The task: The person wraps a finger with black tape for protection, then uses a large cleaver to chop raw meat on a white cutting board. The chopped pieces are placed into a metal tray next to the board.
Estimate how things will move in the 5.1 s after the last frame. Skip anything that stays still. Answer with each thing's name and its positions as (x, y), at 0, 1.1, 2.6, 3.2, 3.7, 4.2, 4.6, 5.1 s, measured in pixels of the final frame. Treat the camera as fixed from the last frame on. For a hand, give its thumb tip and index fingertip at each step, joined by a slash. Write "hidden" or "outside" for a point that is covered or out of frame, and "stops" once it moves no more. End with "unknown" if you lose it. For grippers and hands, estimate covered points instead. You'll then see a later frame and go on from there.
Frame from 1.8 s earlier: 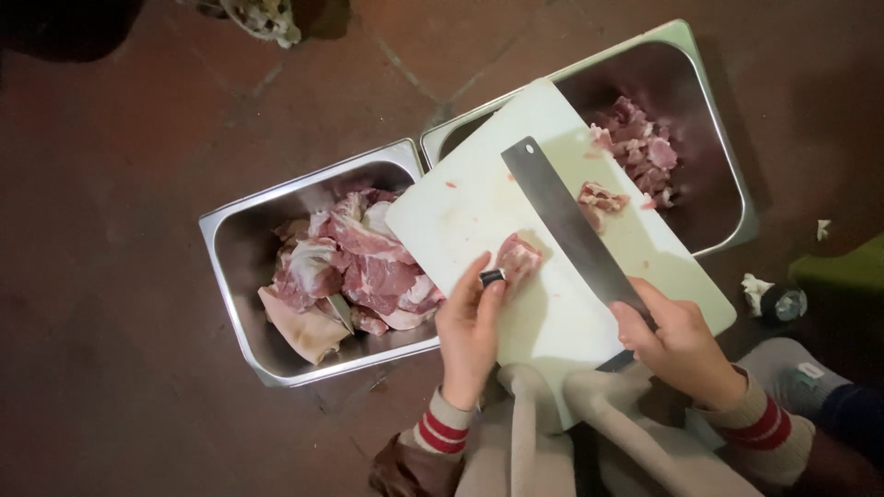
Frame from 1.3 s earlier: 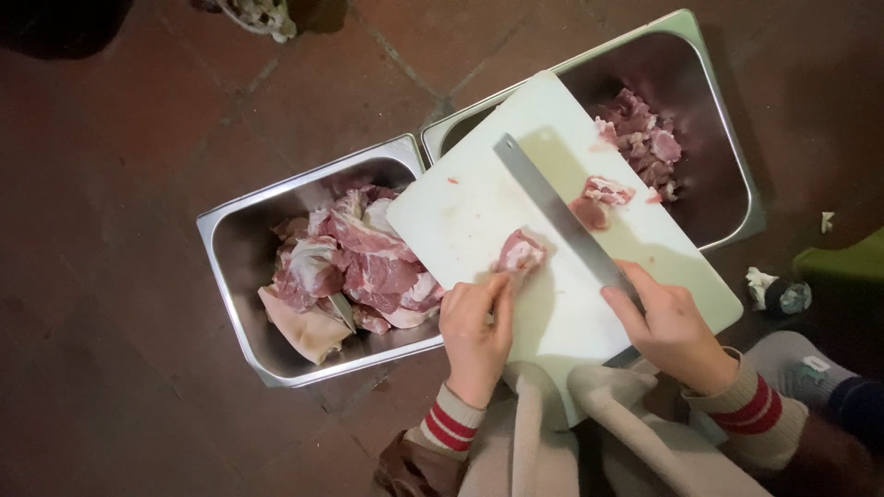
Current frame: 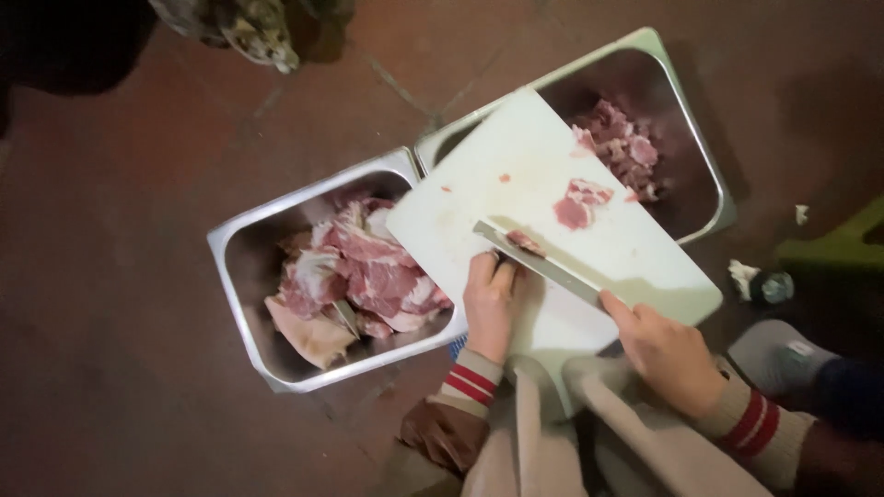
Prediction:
large steel cleaver: (544, 266) (482, 226) (544, 271) (536, 287) (547, 275) (560, 220) (540, 291) (556, 288)
small chunk of raw pork: (519, 251) (507, 261) (507, 263) (504, 266) (522, 270) (507, 280) (512, 274) (525, 281)
left hand: (521, 270)/(515, 262) (519, 272)/(513, 264) (507, 266)/(498, 283) (503, 280)/(500, 280) (516, 278)/(511, 280) (524, 294)/(494, 283) (512, 288)/(503, 282) (518, 289)/(507, 294)
right hand: (636, 328)/(606, 296) (565, 282)/(538, 246) (610, 329)/(593, 310) (641, 353)/(604, 318) (628, 340)/(605, 311) (613, 280)/(608, 266) (634, 355)/(604, 322) (640, 350)/(615, 316)

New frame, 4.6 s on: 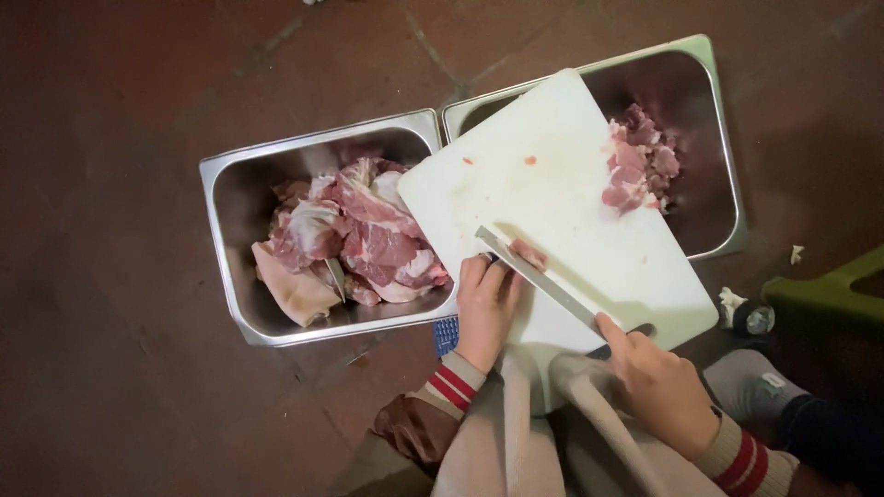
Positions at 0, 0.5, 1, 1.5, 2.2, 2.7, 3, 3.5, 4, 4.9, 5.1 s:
large steel cleaver: (543, 282) (558, 282) (582, 214) (539, 289) (569, 259) (497, 246) (566, 202) (499, 213) (688, 152) (522, 254) (524, 257)
small chunk of raw pork: (522, 260) (535, 268) (516, 271) (518, 266) (509, 270) (510, 271) (511, 265) (521, 274) (534, 286) (508, 241) (511, 238)
bunch of thin pork slices: (626, 181) (626, 181) (626, 181) (626, 181) (626, 181) (626, 181) (626, 181) (626, 181) (649, 153) hidden hidden
left hand: (519, 273)/(512, 265) (526, 276)/(515, 278) (533, 291)/(502, 268) (518, 279)/(513, 272) (525, 285)/(504, 263) (519, 278)/(513, 270) (520, 280)/(489, 250) (529, 282)/(530, 278) (524, 305)/(497, 261) (515, 268)/(497, 249) (505, 252)/(506, 244)
right hand: (627, 359)/(603, 322) (631, 356)/(614, 319) (629, 272)/(623, 251) (627, 362)/(600, 331) (627, 320)/(614, 294) (565, 304)/(552, 293) (610, 276)/(614, 262) (565, 280)/(551, 254) (708, 241)/(707, 232) (602, 319)/(581, 294) (605, 320)/(583, 294)

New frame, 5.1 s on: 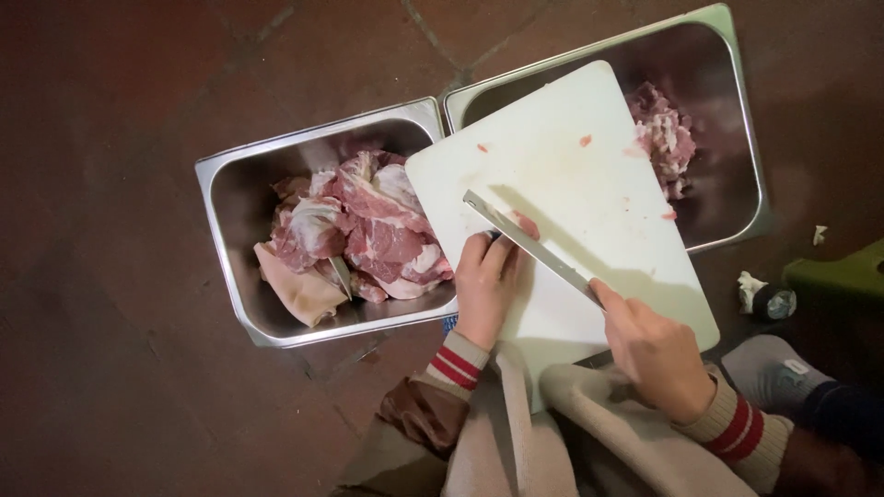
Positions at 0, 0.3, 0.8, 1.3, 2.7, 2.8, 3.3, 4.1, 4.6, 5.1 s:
large steel cleaver: (533, 248) (528, 242) (535, 230) (541, 176) (541, 228) (537, 225) (574, 186) (683, 168) (638, 203) (708, 156)
small chunk of raw pork: (519, 231) (519, 228) (528, 225) (517, 221) (525, 221) (527, 221) (525, 224) (580, 190) hidden hidden
left hand: (514, 245)/(514, 237) (509, 242)/(521, 231) (526, 229)/(516, 217) (541, 232)/(518, 213) (522, 224)/(511, 210) (524, 222)/(515, 213) (531, 227)/(521, 222) (362, 189)/(330, 165) (295, 185)/(278, 166) (352, 222)/(297, 191)
right hand: (620, 312)/(597, 286) (614, 309)/(592, 283) (603, 306)/(584, 282) (593, 259)/(592, 244) (613, 301)/(602, 284) (608, 297)/(597, 282) (633, 258)/(626, 259) (701, 264)/(703, 268) (673, 287)/(676, 281) (699, 253)/(699, 280)

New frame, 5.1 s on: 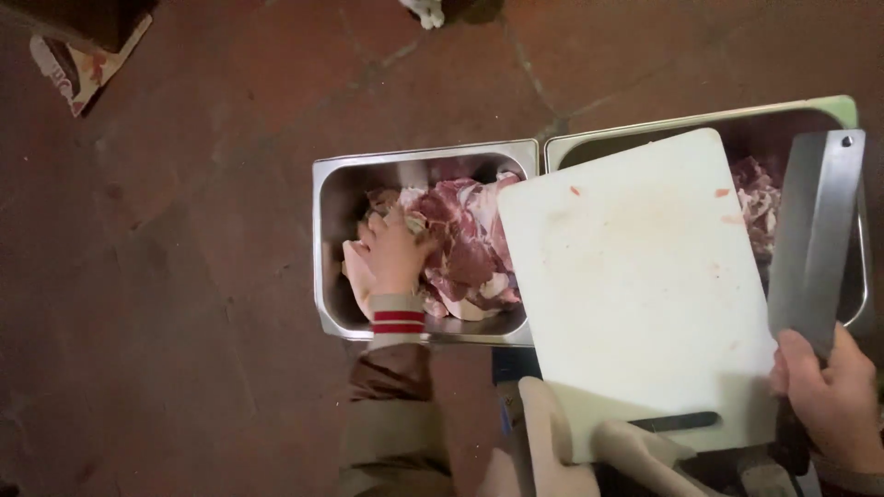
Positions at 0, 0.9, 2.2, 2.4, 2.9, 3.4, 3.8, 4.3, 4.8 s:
large steel cleaver: (815, 242) (798, 242) (645, 264) (698, 246) (640, 281) (650, 278) (678, 252) (563, 234) (666, 272)
fatty slab of raw pork: (403, 228) (578, 265) (614, 264) (605, 270) (599, 263) (595, 276) (608, 269) (590, 267) (601, 278)
bunch of marbled pork strips: hidden hidden hidden hidden hidden (713, 271) (768, 261) stops
left hand: (435, 240)/(394, 203) (538, 210)/(536, 201) (610, 315)/(623, 289) (602, 344)/(599, 303) (612, 298)/(622, 259) (613, 300)/(611, 263) (604, 298)/(604, 265) (614, 296)/(611, 287) (602, 310)/(601, 276)
right hand: (790, 339)/(787, 367) (773, 343)/(775, 369) (722, 354)/(707, 320) (759, 348)/(753, 311) (736, 382)/(713, 340) (723, 351)/(709, 332) (741, 332)/(727, 301) (649, 297)/(630, 267) (744, 366)/(728, 335)

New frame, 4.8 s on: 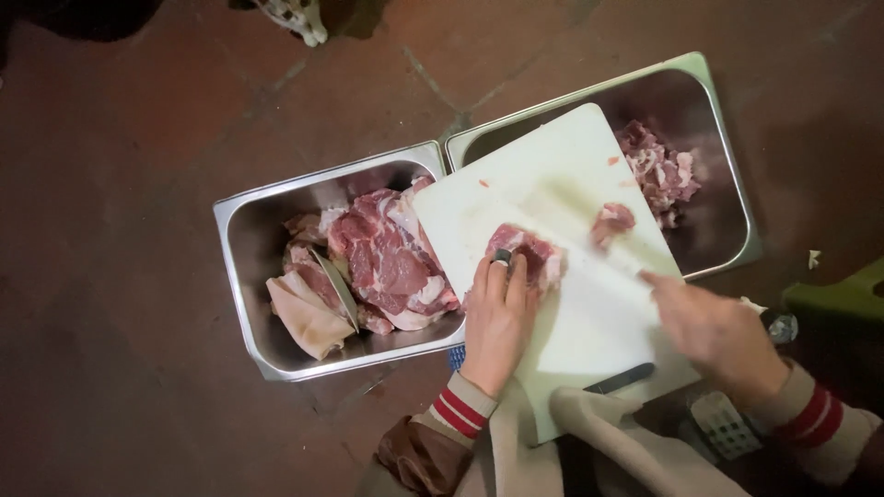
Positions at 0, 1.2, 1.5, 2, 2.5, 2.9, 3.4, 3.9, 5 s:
large steel cleaver: (577, 242) (587, 280) (498, 218) (558, 274) (489, 237) (610, 226) (506, 262) (526, 268) (684, 180)
fatty slab of raw pork: (524, 260) (524, 263) (517, 263) (512, 263) (509, 264) (514, 260) (503, 268) (504, 268) (545, 242)
bunch of marbled pork strips: (613, 221) (613, 221) (613, 221) (613, 221) (613, 221) (613, 204) (608, 212) (608, 212) (641, 169)
left hand: (531, 290)/(521, 258) (529, 287)/(524, 265) (533, 286)/(524, 267) (525, 294)/(530, 268) (532, 290)/(529, 272) (528, 290)/(524, 268) (528, 294)/(525, 274) (530, 293)/(527, 275) (549, 272)/(548, 232)
right hand: (659, 312)/(640, 288) (651, 347)/(637, 324) (581, 280)/(557, 251) (659, 329)/(628, 304) (578, 288)/(559, 264) (669, 307)/(664, 293) (585, 307)/(574, 299) (590, 320)/(586, 306) (700, 278)/(698, 297)

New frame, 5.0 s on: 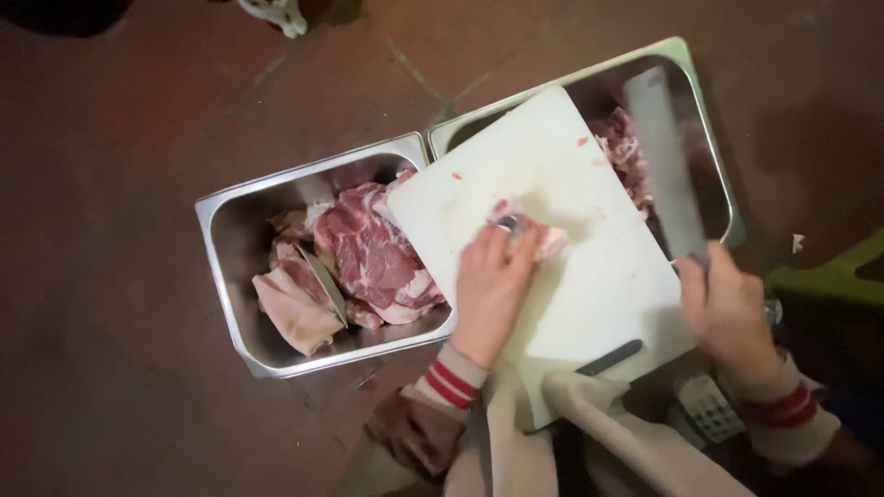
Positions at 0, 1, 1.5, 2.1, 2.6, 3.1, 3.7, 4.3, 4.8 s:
large steel cleaver: (667, 168) (555, 262) (540, 251) (567, 212) (562, 270) (558, 267) (554, 258) (654, 174) (570, 237)
fatty slab of raw pork: (529, 235) (526, 240) (529, 250) (522, 255) (522, 258) (525, 259) (513, 253) (520, 248) (520, 249)
left hand: (534, 264)/(531, 225) (526, 270)/(518, 249) (526, 273)/(519, 253) (531, 283)/(518, 264) (527, 269)/(512, 246) (524, 269)/(516, 254) (509, 267)/(500, 251) (526, 271)/(517, 254) (518, 258)/(493, 250)
right hand: (683, 267)/(682, 286) (644, 310)/(636, 305) (617, 285)/(602, 274) (630, 275)/(622, 269) (662, 318)/(649, 324) (638, 322)/(621, 305) (642, 300)/(619, 283) (699, 243)/(698, 256) (643, 310)/(635, 301)

